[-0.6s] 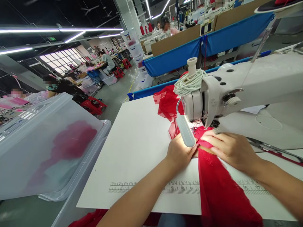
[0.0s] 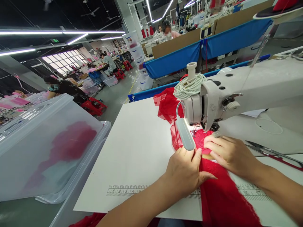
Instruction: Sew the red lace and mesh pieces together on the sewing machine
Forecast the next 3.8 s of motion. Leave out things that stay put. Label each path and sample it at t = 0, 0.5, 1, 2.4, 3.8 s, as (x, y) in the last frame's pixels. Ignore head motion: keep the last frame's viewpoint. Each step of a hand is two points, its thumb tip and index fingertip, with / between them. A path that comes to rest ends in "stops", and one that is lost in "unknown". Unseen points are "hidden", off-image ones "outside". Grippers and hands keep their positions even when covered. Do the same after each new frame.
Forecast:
red lace and mesh piece: (198, 139) (197, 137) (195, 135) (176, 129) (174, 128)
red lace and mesh piece: (224, 197) (223, 196) (221, 194) (221, 186) (217, 185)
left hand: (221, 182)/(200, 149) (220, 181)/(198, 149) (217, 172)/(196, 144) (224, 182)/(200, 147) (200, 159)/(196, 141)
right hand: (210, 145)/(207, 150) (209, 145)/(208, 151) (207, 142)/(206, 147) (213, 145)/(202, 146) (210, 140)/(199, 141)

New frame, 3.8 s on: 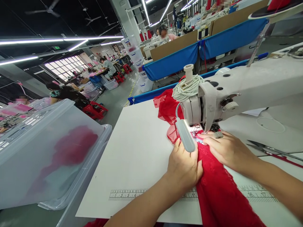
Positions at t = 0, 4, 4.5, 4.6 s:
red lace and mesh piece: (175, 129) (168, 132) stops
red lace and mesh piece: (220, 186) outside stops

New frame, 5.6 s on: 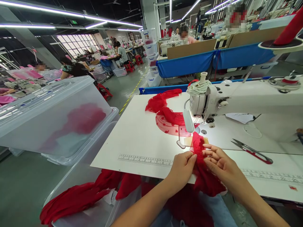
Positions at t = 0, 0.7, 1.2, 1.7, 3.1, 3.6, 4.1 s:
red lace and mesh piece: (205, 166) (202, 162) (198, 163) (205, 166) (196, 162) (205, 163) (199, 168)
left hand: (201, 154)/(194, 166) (183, 144)/(183, 154) (234, 204)/(233, 177) (217, 188)/(212, 194) (197, 153)/(207, 165) (208, 180)/(210, 191) (201, 141)/(195, 145)
right hand: (203, 158)/(200, 147) (210, 151)/(208, 145) (205, 149)/(202, 150) (212, 149)/(208, 148) (215, 155)/(199, 165) (219, 150)/(219, 150) (204, 159)/(199, 159)

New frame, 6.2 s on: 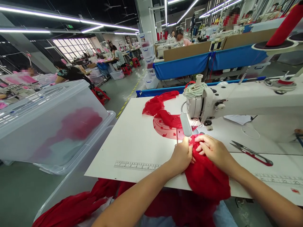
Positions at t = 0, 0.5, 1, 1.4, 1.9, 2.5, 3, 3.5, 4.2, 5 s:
red lace and mesh piece: (206, 172) (205, 168) (206, 167) (207, 167) (207, 167) (207, 167) (206, 166) (207, 164) (207, 164) (205, 161)
left hand: (192, 146)/(192, 145) (182, 138)/(183, 141) (189, 143)/(191, 144) (187, 143)/(190, 144) (188, 142)/(190, 141) (188, 143)/(189, 141) (189, 141)/(188, 140) (187, 147)/(188, 150) (204, 166)/(194, 142) (199, 154)/(193, 136)
right hand: (203, 142)/(198, 146) (201, 145)/(192, 145) (202, 144)/(192, 145) (203, 144)/(195, 144) (204, 142)/(195, 142) (205, 141)/(194, 138) (204, 140)/(194, 137) (205, 144)/(195, 142) (206, 147)/(196, 146) (207, 141)/(194, 139)

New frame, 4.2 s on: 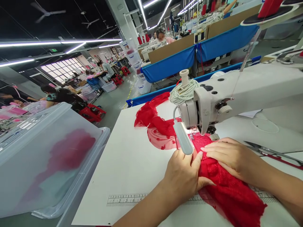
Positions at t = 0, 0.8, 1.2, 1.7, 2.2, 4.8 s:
red lace and mesh piece: (223, 183) (220, 179) (221, 182) (220, 180) (220, 179) (216, 171)
left hand: (220, 188)/(200, 153) (209, 170)/(197, 145) (210, 171)/(192, 164) (219, 186)/(197, 156) (216, 183)/(199, 152) (213, 183)/(200, 155)
right hand: (216, 157)/(203, 157) (215, 149)/(199, 149) (219, 152)/(202, 156) (221, 154)/(207, 159) (223, 152)/(209, 158) (211, 155)/(209, 159)

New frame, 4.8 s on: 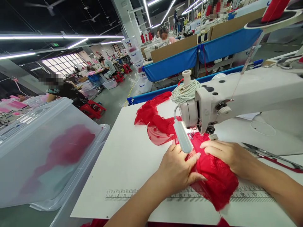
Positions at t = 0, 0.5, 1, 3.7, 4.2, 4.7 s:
left hand: (210, 181)/(198, 154) (209, 181)/(199, 154) (207, 181)/(199, 154) (202, 172)/(196, 150) (210, 174)/(193, 154) (207, 175)/(194, 149)
right hand: (209, 154)/(207, 159) (210, 156)/(213, 164) (215, 151)/(209, 156) unknown

